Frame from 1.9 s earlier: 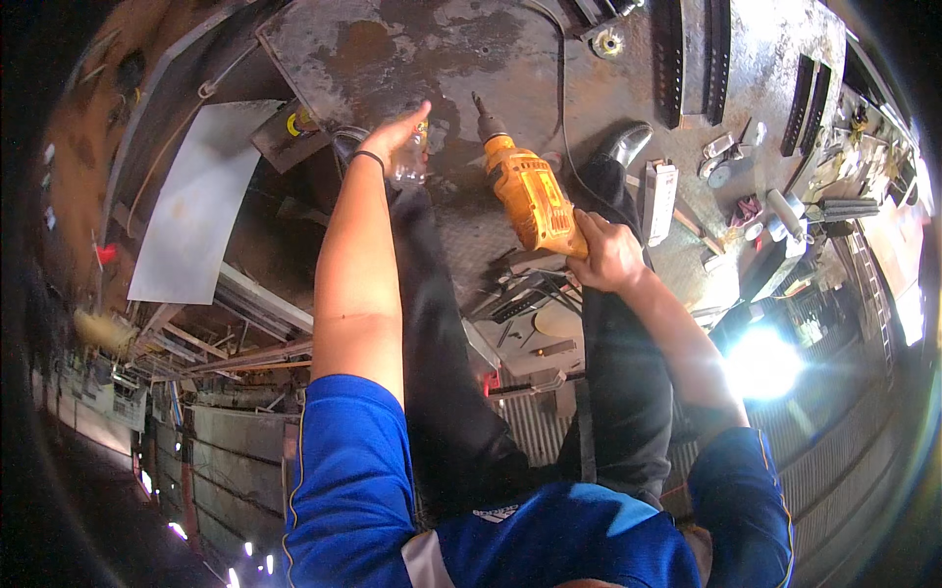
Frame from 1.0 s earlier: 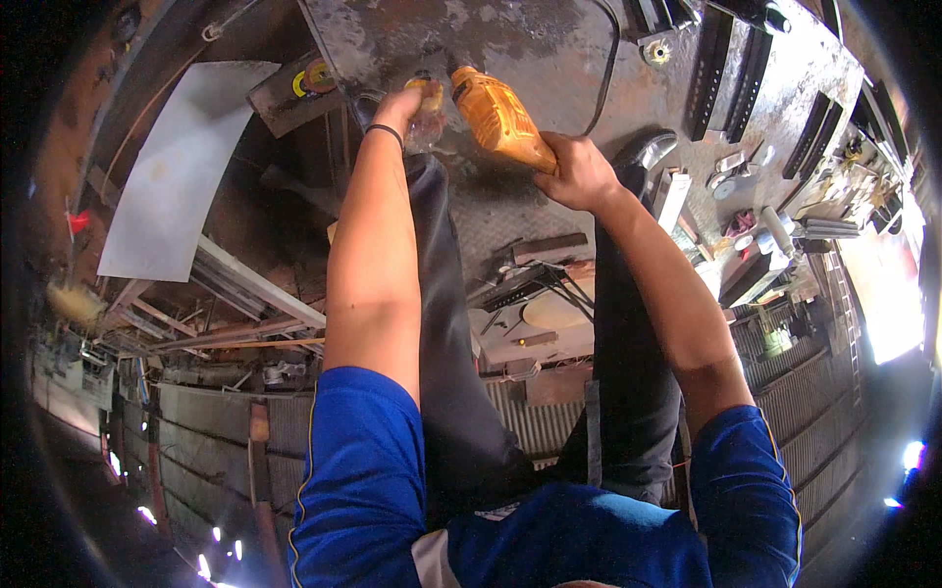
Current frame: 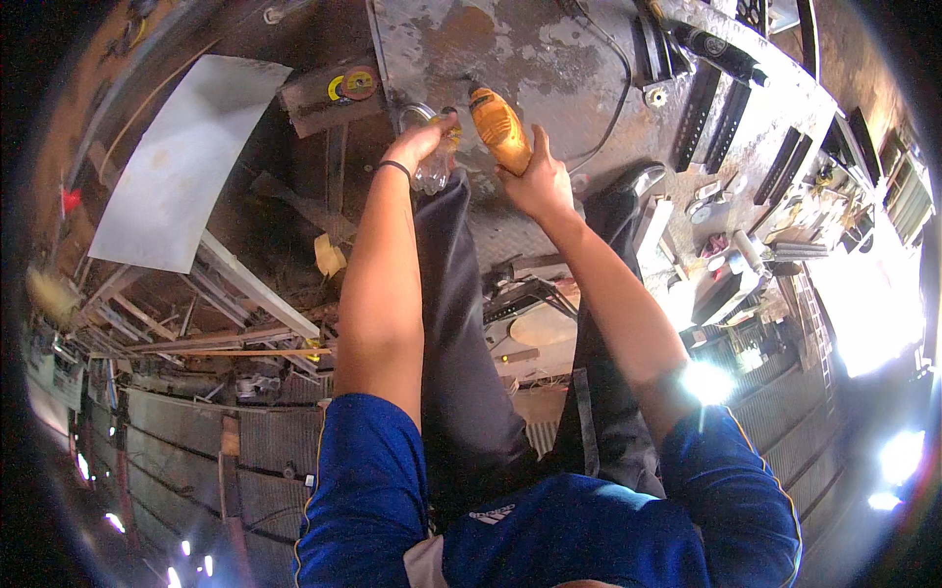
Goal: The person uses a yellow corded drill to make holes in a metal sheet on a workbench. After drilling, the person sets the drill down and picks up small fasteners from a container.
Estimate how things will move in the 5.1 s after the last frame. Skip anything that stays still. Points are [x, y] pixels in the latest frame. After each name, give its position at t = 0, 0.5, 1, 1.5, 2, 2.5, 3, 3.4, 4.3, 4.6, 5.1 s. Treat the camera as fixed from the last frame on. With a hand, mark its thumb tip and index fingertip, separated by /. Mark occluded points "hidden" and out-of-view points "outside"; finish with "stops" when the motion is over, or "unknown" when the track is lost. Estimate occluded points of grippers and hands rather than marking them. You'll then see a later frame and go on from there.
yellow corded drill: [497, 126] [490, 148] [489, 141] [472, 110] stops
clear plastic bottle: [437, 153] [509, 29] [543, 35] stops
left hand: [456, 113]/[451, 139] [514, 45]/[503, 15] [499, 68]/[455, 32] [500, 114]/[469, 131] [500, 117]/[473, 133] [494, 117]/[470, 133] [502, 114]/[471, 128] [498, 115]/[471, 122] [498, 108]/[469, 126] [509, 109]/[484, 114] [498, 118]/[475, 121]
right hand: [514, 172]/[536, 130] [505, 199]/[522, 151] [497, 187]/[521, 144] [475, 169]/[508, 132] [496, 164]/[514, 130] [498, 170]/[513, 124] [485, 172]/[509, 130] [483, 164]/[507, 130] [501, 159]/[515, 120] [493, 168]/[515, 131] [492, 163]/[513, 132]

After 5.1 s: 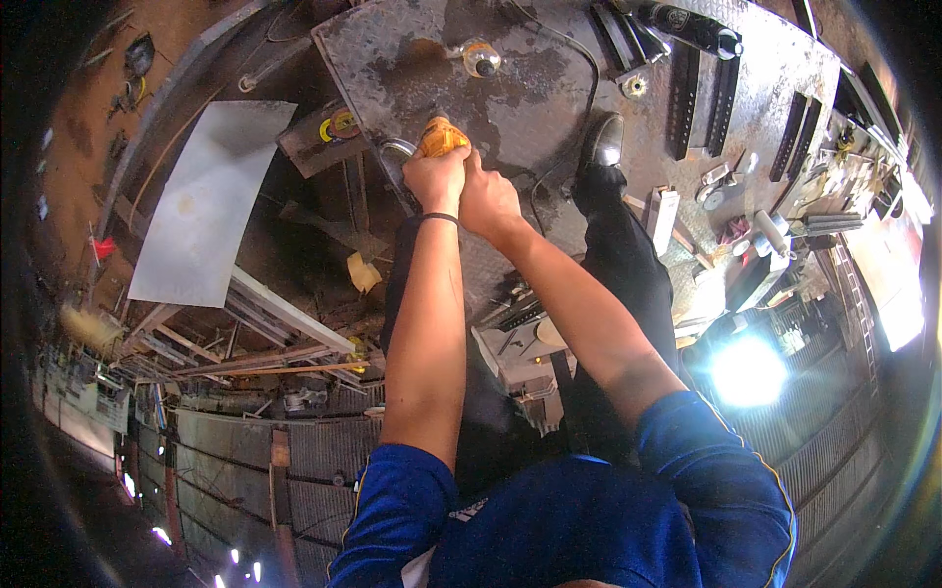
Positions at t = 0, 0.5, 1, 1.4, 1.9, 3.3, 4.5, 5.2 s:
right hand: [459, 191]/[478, 156] [462, 187]/[479, 159] [462, 187]/[478, 154] [461, 186]/[477, 159] [459, 189]/[479, 154] [459, 191]/[481, 154] [482, 187]/[478, 146] [472, 195]/[495, 169]

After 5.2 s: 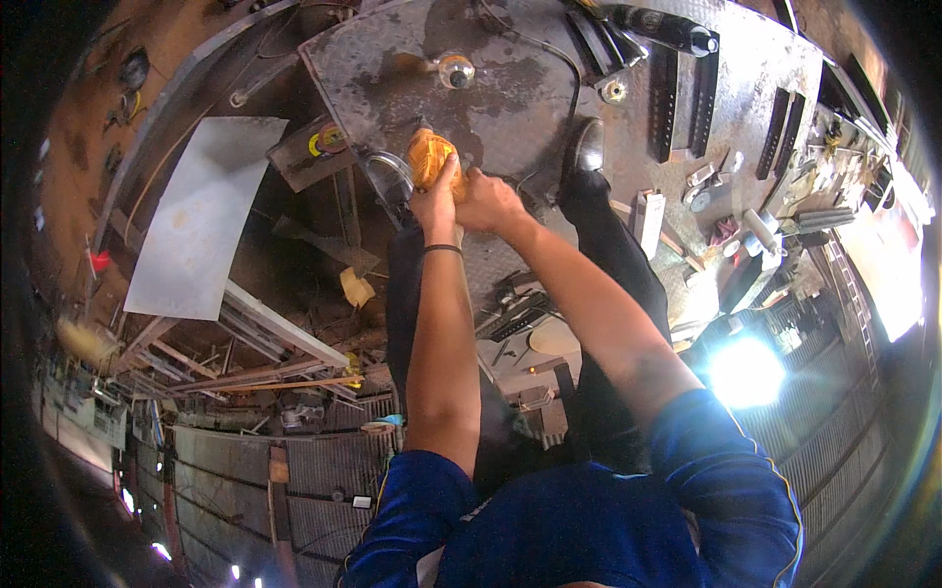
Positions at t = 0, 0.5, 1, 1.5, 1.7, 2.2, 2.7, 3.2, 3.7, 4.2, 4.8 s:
left hand: [452, 156]/[432, 162] [464, 197]/[445, 178] [458, 184]/[437, 173] [453, 172]/[433, 167] [446, 171]/[429, 167] [446, 173]/[427, 166] [447, 172]/[430, 165] [447, 170]/[430, 164] [446, 171]/[427, 166] stops
right hand: [453, 204]/[475, 178] [454, 238]/[477, 197] [445, 219]/[464, 194] [427, 213]/[443, 210] [425, 214]/[443, 211] [429, 214]/[447, 212] [423, 217]/[440, 215] [427, 215]/[443, 213] [428, 213]/[445, 214] [423, 214]/[438, 214] [423, 216]/[436, 216]

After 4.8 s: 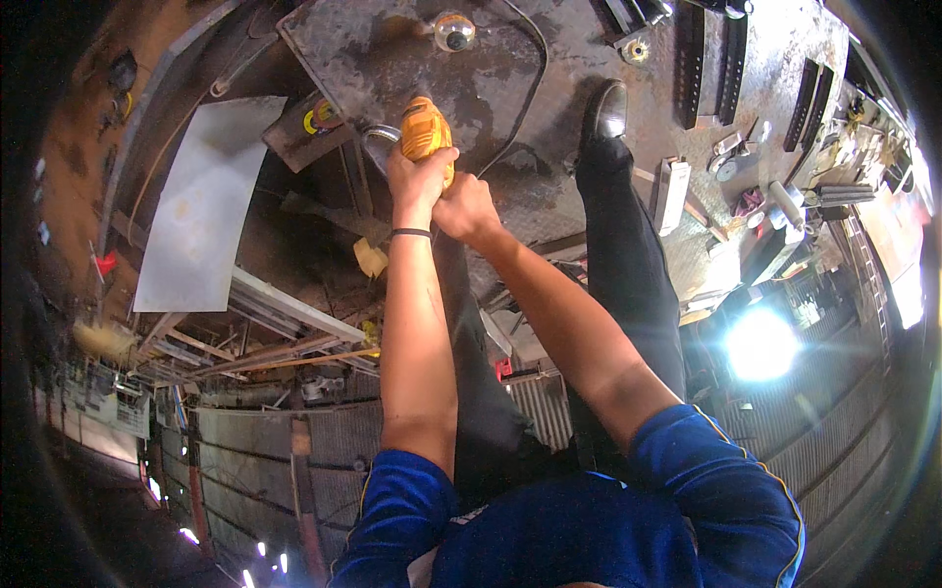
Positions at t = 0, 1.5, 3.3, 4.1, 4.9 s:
left hand: [457, 148]/[434, 139] [443, 144]/[453, 123] [452, 129]/[455, 127] [460, 119]/[434, 115] [456, 133]/[434, 122]
right hand: [428, 193]/[443, 191] [427, 159]/[435, 148] [455, 166]/[468, 159] [474, 185]/[474, 171] [455, 191]/[470, 185]

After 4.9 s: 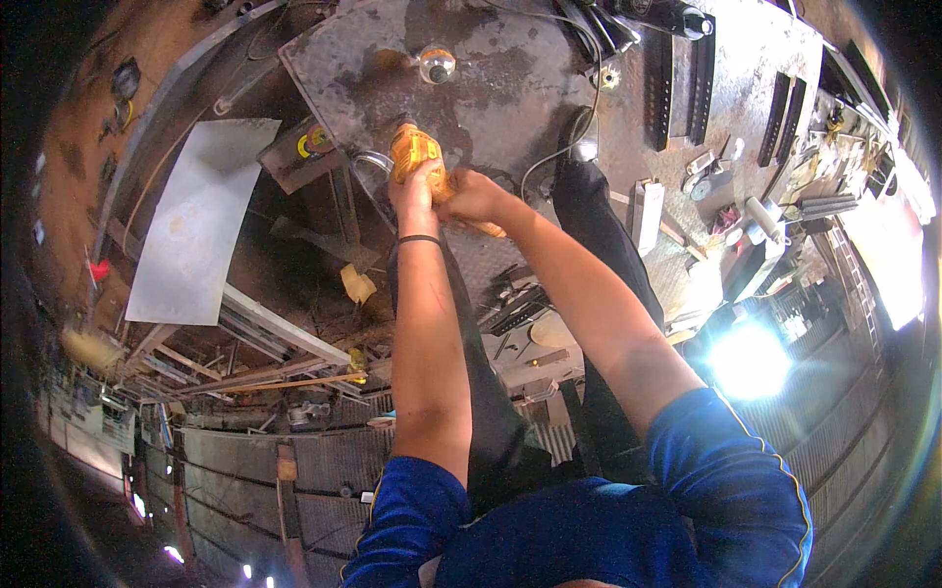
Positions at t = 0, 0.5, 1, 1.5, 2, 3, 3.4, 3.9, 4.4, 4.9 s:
left hand: [436, 161]/[416, 152] [438, 185]/[422, 170] [439, 182]/[420, 169] [435, 185]/[417, 171] [431, 176]/[410, 164] [442, 175]/[416, 163] [440, 171]/[415, 159] [439, 175]/[415, 161] [443, 176]/[415, 163] [437, 171]/[412, 159]
right hand: [434, 215]/[449, 209] [440, 233]/[463, 212] [439, 235]/[455, 199] [440, 235]/[461, 210] [434, 227]/[454, 206] stops

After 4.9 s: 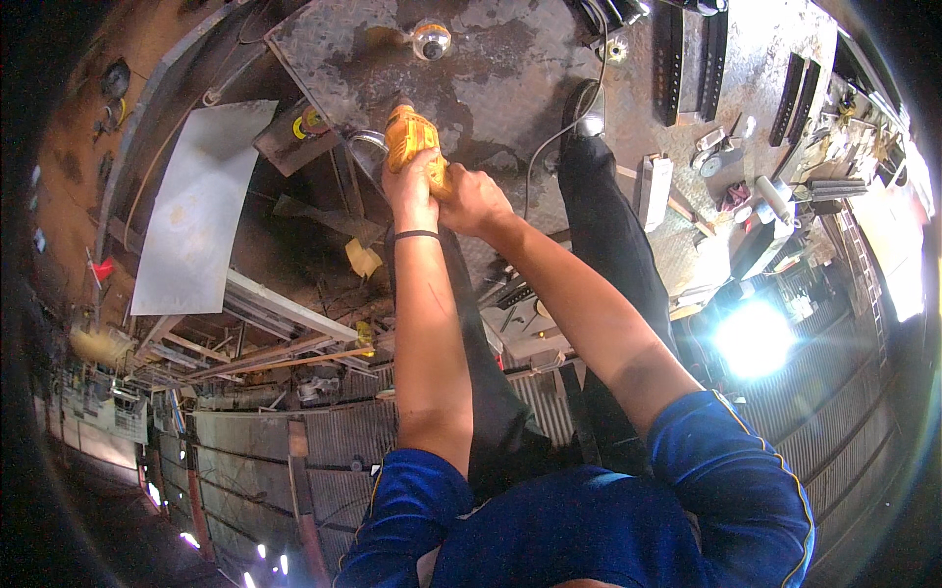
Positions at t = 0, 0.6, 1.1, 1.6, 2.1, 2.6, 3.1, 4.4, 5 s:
yellow corded drill: [411, 138] [409, 136] [409, 133] [408, 133] [430, 179] [513, 255] [507, 241] [513, 247] [497, 243]
left hand: [435, 149]/[410, 137] [432, 145]/[411, 133] [431, 141]/[410, 130] [428, 142]/[408, 131] [450, 189]/[434, 171] [481, 259]/[511, 243] [514, 239]/[517, 242] [517, 241]/[520, 244] [503, 239]/[489, 240]
right hand: [436, 204]/[455, 180] [428, 196]/[452, 178] [426, 195]/[456, 189] [427, 191]/[453, 187] [464, 240]/[486, 213] [561, 285]/[557, 266] [553, 275]/[553, 256] [552, 272]/[548, 253] [523, 275]/[535, 255]

